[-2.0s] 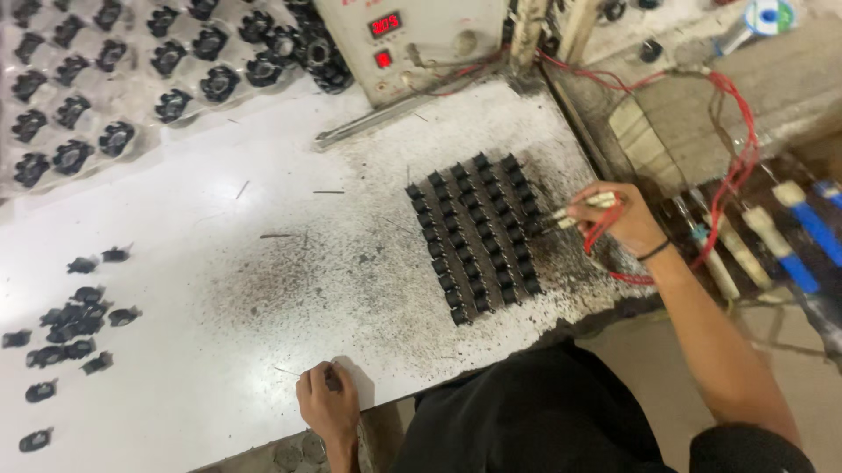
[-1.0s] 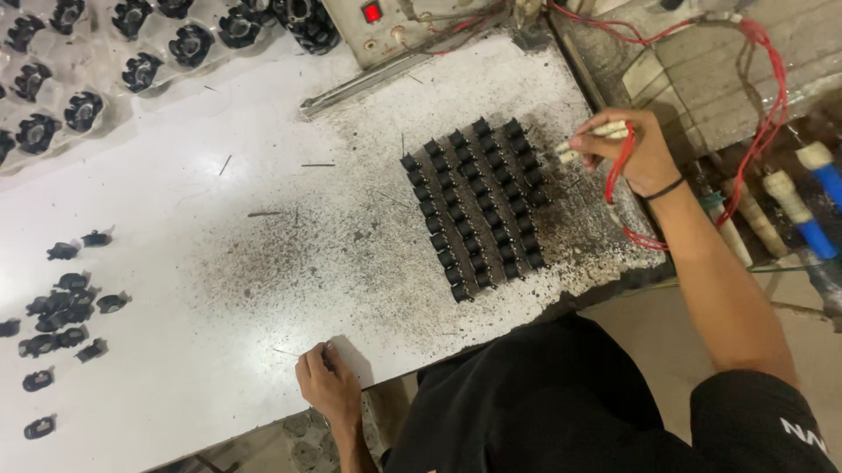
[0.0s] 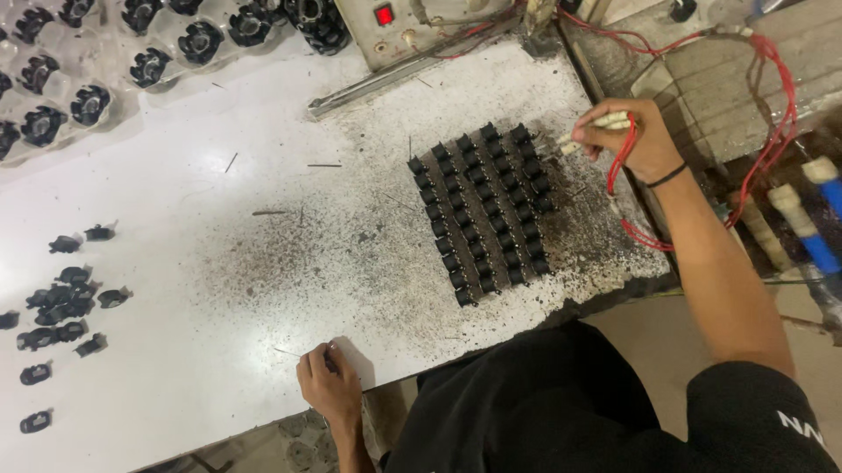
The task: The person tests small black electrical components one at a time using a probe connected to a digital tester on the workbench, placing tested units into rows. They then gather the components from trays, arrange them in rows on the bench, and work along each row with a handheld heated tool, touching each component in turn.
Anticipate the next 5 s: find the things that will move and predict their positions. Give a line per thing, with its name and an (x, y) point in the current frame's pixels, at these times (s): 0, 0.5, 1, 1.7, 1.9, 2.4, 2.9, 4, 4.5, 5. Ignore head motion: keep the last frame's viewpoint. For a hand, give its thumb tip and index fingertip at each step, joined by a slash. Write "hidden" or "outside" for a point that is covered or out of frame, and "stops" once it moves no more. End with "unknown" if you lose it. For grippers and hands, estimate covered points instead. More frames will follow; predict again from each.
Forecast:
white two-pin test probe with red leads: (593, 130) (581, 128) (570, 103) (568, 105) (568, 104) (536, 106) (539, 121) (554, 158) (560, 171) (569, 197)
right hand: (580, 137)/(580, 130) (570, 134)/(568, 126) (557, 107)/(559, 102) (550, 105)/(553, 100) (553, 108)/(554, 102) (519, 112)/(521, 108) (526, 125)/(527, 120) (542, 166)/(544, 157) (546, 180)/(546, 172) (554, 204)/(556, 195)

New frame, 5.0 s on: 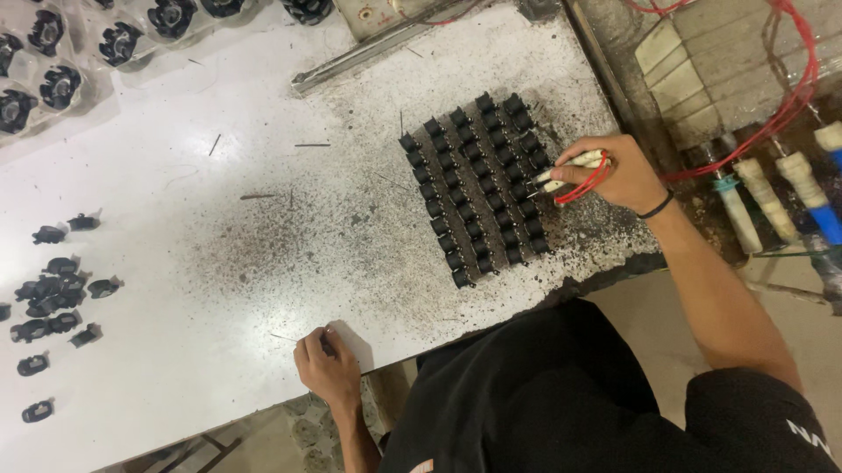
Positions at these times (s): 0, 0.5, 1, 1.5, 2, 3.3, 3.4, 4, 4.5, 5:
white two-pin test probe with red leads: (570, 168) (578, 188) (599, 194) (583, 185) (588, 213) (566, 244) (569, 241) (562, 195) (551, 175) (546, 161)
right hand: (554, 176)/(556, 167) (563, 192)/(565, 183) (581, 204)/(583, 190) (568, 191)/(570, 181) (576, 220)/(578, 210) (551, 253)/(553, 241) (558, 253)/(557, 239) (548, 205)/(551, 192) (539, 184)/(539, 172) (535, 173)/(534, 161)

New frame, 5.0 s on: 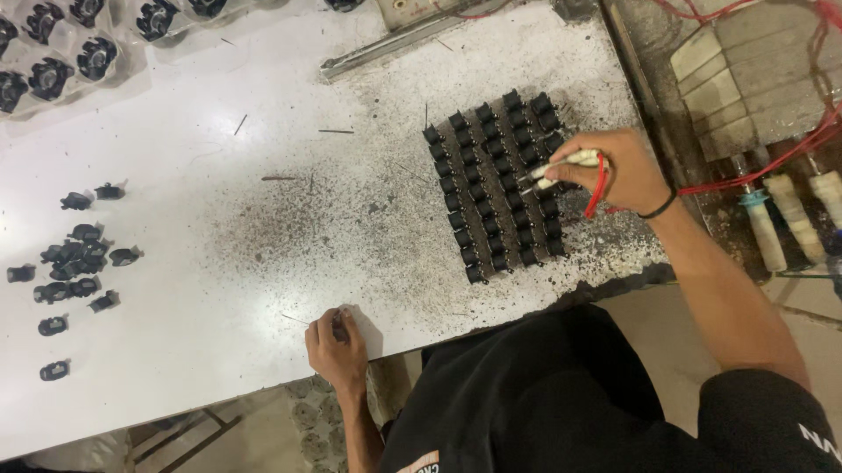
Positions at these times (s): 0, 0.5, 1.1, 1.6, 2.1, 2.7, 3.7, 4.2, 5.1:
white two-pin test probe with red leads: (566, 166) (555, 141) (543, 126) (540, 107) (531, 85) (502, 93) (516, 131) (523, 151) (535, 178)
right hand: (553, 176)/(554, 164) (545, 150)/(549, 139) (529, 132)/(531, 121) (524, 115)/(528, 104) (514, 90)/(519, 82) (485, 100)/(488, 91) (502, 137)/(507, 127) (510, 157)/(514, 148) (523, 184)/(528, 172)

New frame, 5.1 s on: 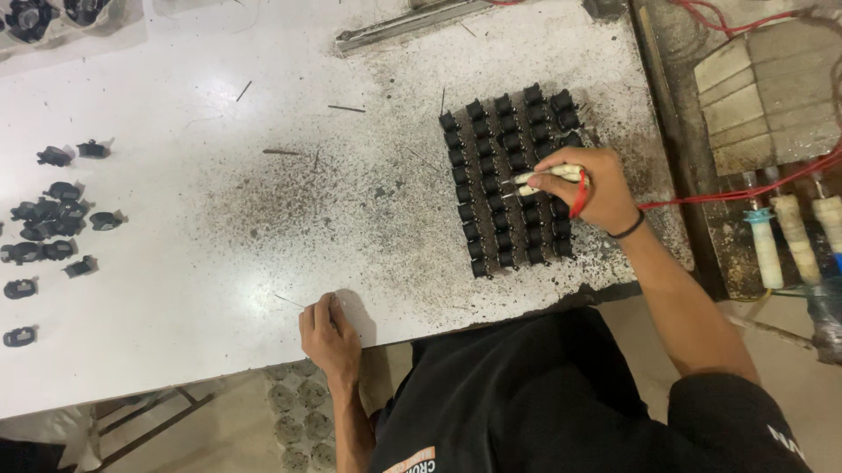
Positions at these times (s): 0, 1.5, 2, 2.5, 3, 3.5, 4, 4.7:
white two-pin test probe with red leads: (547, 177) (552, 229) (562, 255) (531, 262) (523, 234) (525, 216) (517, 195) (505, 174)
right hand: (534, 182)/(540, 170) (536, 233)/(539, 220) (546, 261)/(552, 246) (519, 275)/(520, 260) (510, 241)/(514, 229) (512, 228)/(516, 213) (504, 202)/(508, 190) (490, 184)/(495, 170)

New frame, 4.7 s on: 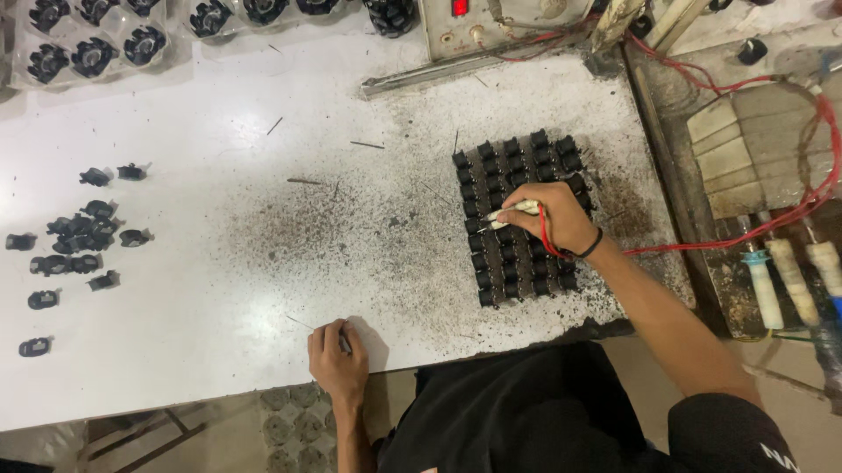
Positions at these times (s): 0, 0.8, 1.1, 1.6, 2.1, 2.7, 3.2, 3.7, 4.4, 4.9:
white two-pin test probe with red leads: (514, 212) (519, 212) (517, 211) (515, 194) (516, 174) (505, 158) (505, 140) (527, 144) hidden hidden
left hand: (345, 323)/(344, 321) (344, 327)/(343, 325) (344, 324)/(343, 323) (345, 326)/(343, 325) (346, 327)/(344, 325) (345, 325)/(344, 324) (346, 325)/(344, 324) (346, 323)/(343, 322) (338, 324)/(336, 318) (379, 309)/(379, 292)
right hand: (500, 220)/(505, 207) (506, 217)/(509, 207) (501, 217)/(507, 206) (501, 199)/(505, 189) (503, 181)/(508, 172) (494, 164)/(498, 155) (492, 146)/(497, 139) (519, 154)/(522, 142) outside (510, 185)/(493, 180)

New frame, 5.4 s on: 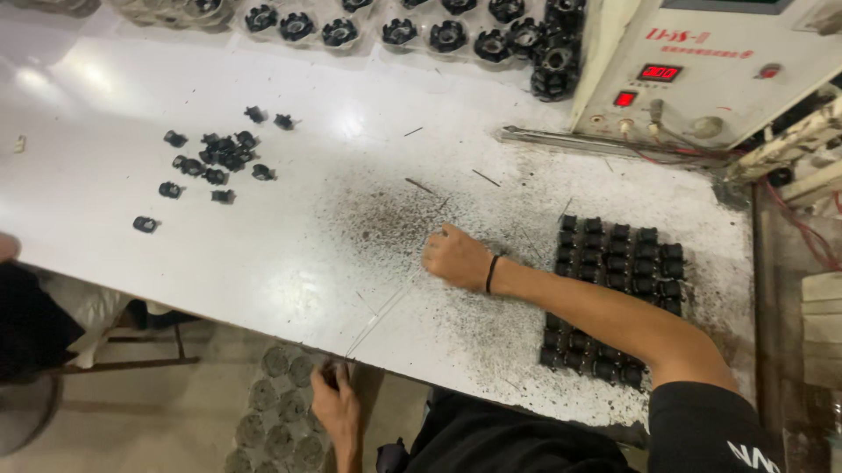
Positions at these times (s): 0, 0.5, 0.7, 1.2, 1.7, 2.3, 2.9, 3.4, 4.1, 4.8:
clear plastic tray with round pockets: (280, 414) (280, 414) (280, 414) (280, 414) (280, 414) (264, 407) outside (346, 289) (360, 284) (360, 284)
small black electrical component: (568, 223) (568, 223) (568, 223) (568, 223) (568, 223) hidden hidden hidden (499, 210) (489, 214)
small black electrical component: (567, 239) (567, 239) (567, 239) (567, 239) (567, 239) (567, 239) (567, 239) (567, 239) (567, 239) (451, 178)
thin silver solder wire: (375, 322) (364, 324) (364, 321) (362, 335) (362, 335) (362, 335) (362, 335) hidden hidden hidden
left hand: (345, 362)/(332, 360) (363, 339)/(368, 334) (366, 341)/(368, 326) (355, 330)/(365, 330) (350, 309)/(343, 318) (343, 357)/(339, 360) (139, 457)/(122, 459) (501, 221)/(500, 198) (550, 388)/(566, 324) (574, 377)/(572, 322)
right hand: (439, 264)/(444, 264) (368, 314)/(348, 271) (368, 317)/(347, 271) (365, 321)/(345, 277) (369, 317)/(353, 280) (396, 304)/(384, 268) (416, 260)/(401, 261) (590, 239)/(559, 233) (540, 214)/(514, 209) (478, 182)/(459, 178)

